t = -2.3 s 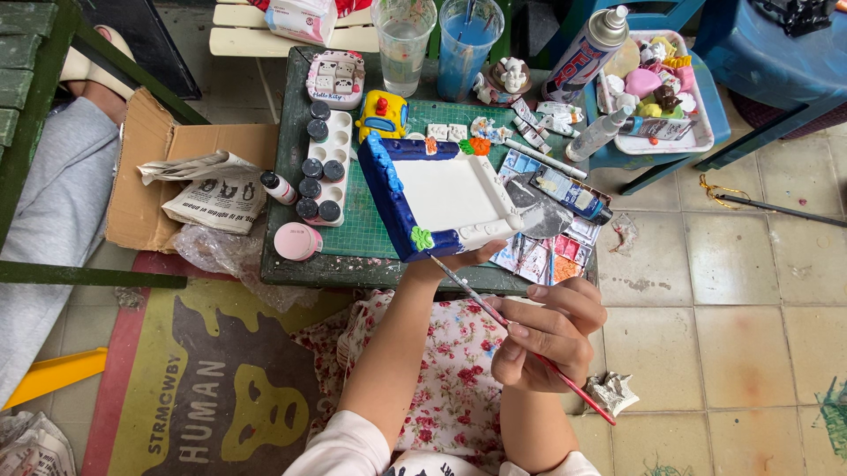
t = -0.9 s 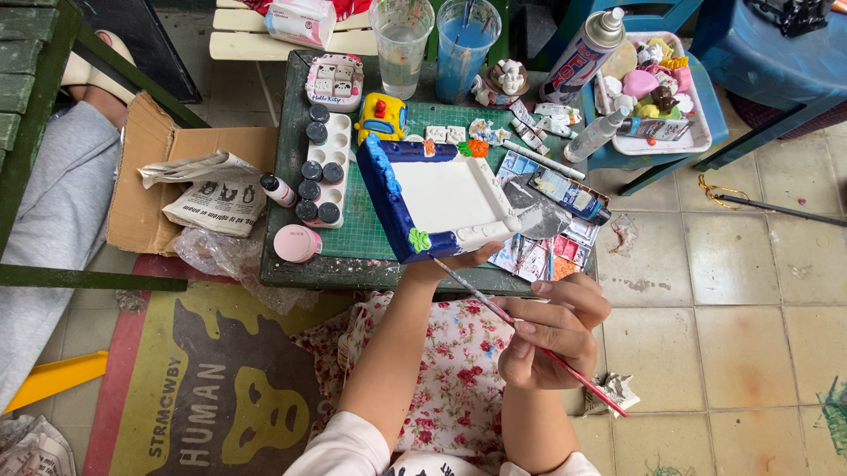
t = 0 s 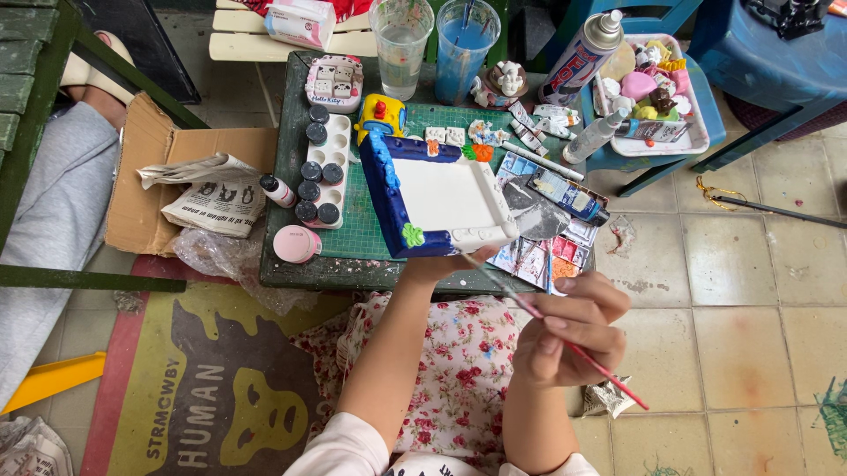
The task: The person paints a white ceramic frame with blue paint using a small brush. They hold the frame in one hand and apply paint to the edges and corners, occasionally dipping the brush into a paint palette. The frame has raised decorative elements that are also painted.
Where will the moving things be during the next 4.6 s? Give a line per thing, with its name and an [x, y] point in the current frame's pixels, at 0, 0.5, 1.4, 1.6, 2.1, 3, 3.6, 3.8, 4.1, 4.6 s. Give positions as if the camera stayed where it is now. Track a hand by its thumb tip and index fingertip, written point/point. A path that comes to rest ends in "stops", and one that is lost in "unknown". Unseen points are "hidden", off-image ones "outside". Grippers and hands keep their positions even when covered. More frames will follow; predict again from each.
blue and white ceramic picture frame: [437, 196] [454, 182] [476, 196] [476, 200] [480, 194] [470, 207] [470, 210] [470, 210] [469, 210] [462, 204]
small red-handled paintbrush: [551, 327] [611, 304] [571, 271] [603, 249] [604, 243] [580, 237] [532, 237] [535, 238] [526, 241] [581, 236]
left hand: [485, 251]/[489, 205] [431, 242]/[459, 182] [413, 212]/[459, 175] [413, 207]/[456, 173] [415, 198]/[461, 174] [402, 185]/[448, 170] [404, 190]/[447, 178] [404, 189]/[449, 177] [401, 190]/[446, 178] [397, 190]/[446, 176]
right hand: [547, 333]/[557, 320] [619, 311]/[625, 307] [571, 270]/[579, 259] [617, 252]/[618, 245] [608, 246]/[612, 240] [573, 231]/[587, 235] [525, 228]/[533, 231] [526, 231]/[535, 236] [523, 232]/[530, 234] [583, 229]/[592, 230]

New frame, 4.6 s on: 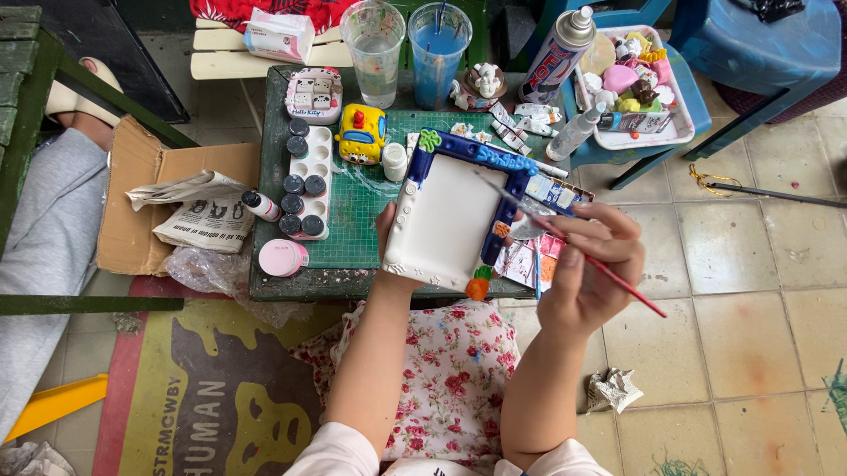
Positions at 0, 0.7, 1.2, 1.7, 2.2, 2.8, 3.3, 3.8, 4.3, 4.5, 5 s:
blue and white ceramic picture frame: [454, 213] [420, 197] [415, 200] [430, 207] [452, 221] stops
small red-handled paintbrush: [569, 243] [552, 248] [519, 257] [555, 261] [616, 282] [509, 264] [508, 268] [508, 268] [504, 262] [504, 265] [510, 252]
left hand: [388, 203]/[436, 186] [365, 214]/[409, 184] [358, 217]/[407, 185] [371, 219]/[421, 186] [385, 222]/[431, 195] [387, 218]/[427, 203] stops
right hand: [571, 236]/[580, 236] [544, 244]/[545, 247] [502, 256]/[503, 258] [542, 251]/[539, 250] [621, 282]/[632, 278] [504, 257]/[509, 264] [505, 264]/[509, 267] [505, 267]/[506, 266] [503, 258]/[505, 263] [498, 264]/[501, 265] [508, 249]/[509, 254]

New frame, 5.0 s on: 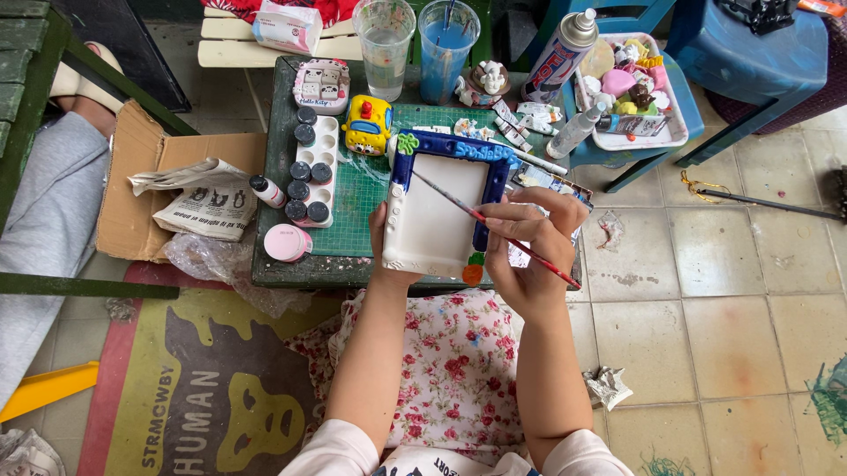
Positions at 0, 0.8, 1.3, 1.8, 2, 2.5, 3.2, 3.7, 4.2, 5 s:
blue and white ceramic picture frame: [445, 208] [404, 164] [416, 164] [426, 167] [444, 183] [473, 227] stops
small red-handled paintbrush: [495, 227] [528, 249] [516, 245] [565, 249] [620, 243] [647, 219] [591, 206] [586, 202] stops
left hand: [380, 204]/[420, 189] [356, 184]/[395, 148] [369, 184]/[404, 151] [376, 184]/[424, 147] [387, 194]/[442, 158] [408, 204]/[465, 190] [419, 215]/[470, 203] [417, 209]/[469, 198] [425, 254]/[436, 195] [411, 209]/[462, 198]
right hand: [494, 225]/[494, 228] [519, 250]/[520, 245] [508, 246]/[511, 242] [554, 237]/[550, 237] [638, 256]/[643, 254] [637, 206]/[656, 207] [578, 194]/[595, 197] [574, 187]/[590, 194] stops

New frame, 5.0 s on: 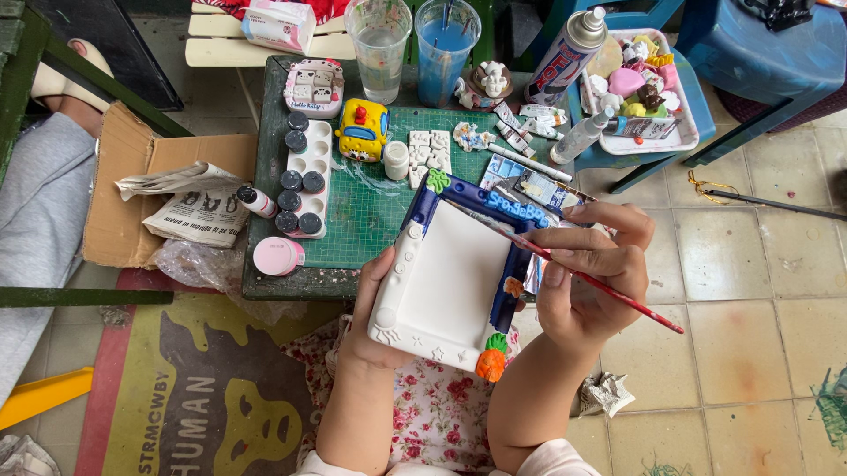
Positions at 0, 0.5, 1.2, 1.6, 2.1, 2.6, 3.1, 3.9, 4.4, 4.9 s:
blue and white ceramic picture frame: [455, 275] [455, 275] [454, 276] [454, 275] [453, 274] [457, 269] [455, 234] [428, 153] [413, 165] [443, 198]
small red-handled paintbrush: [565, 266] [562, 263] [563, 265] [566, 265] [558, 272] [558, 273] [597, 303] [634, 275] [614, 187] [557, 207]
left hand: [386, 252]/[441, 240] [387, 264]/[433, 238] [385, 252]/[441, 239] [385, 251]/[443, 240] [386, 254]/[441, 242] [391, 311]/[400, 234] [425, 274]/[456, 234] [479, 220]/[351, 136] [459, 222]/[427, 174] [499, 243]/[386, 141]
right hand: [550, 247]/[568, 254] [550, 247]/[568, 254] [548, 250]/[568, 256] [552, 248]/[570, 255] [544, 258]/[562, 262] [547, 263]/[561, 265] [603, 316]/[618, 292] [665, 287]/[676, 284] [628, 194]/[598, 198] [524, 180]/[525, 201]

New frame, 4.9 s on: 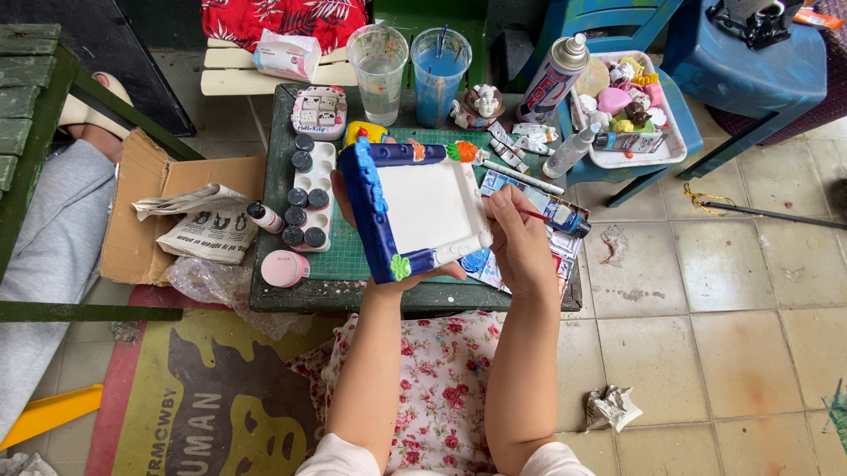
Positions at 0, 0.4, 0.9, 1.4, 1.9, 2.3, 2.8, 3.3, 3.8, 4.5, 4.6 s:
blue and white ceramic picture frame: [420, 209] [442, 207] [475, 192] [461, 205] [448, 152] [436, 133] stops
small red-handled paintbrush: [532, 216] [556, 211] [588, 216] [573, 211] [680, 231] [597, 269] [537, 293] [521, 288] stops
left hand: [469, 249]/[358, 156] [473, 256]/[434, 180] [384, 193]/[414, 175] [407, 231]/[419, 199] [390, 190]/[410, 168] [375, 169]/[407, 146] [379, 171]/[411, 147] [379, 172]/[405, 148] stops
right hand: [499, 191]/[502, 211] [515, 193]/[533, 213] [546, 188]/[569, 213] [531, 195]/[555, 214] [725, 271]/[674, 227] [610, 287]/[606, 269] [528, 295]/[531, 283] [505, 288]/[514, 276] [506, 282]/[514, 273] stops

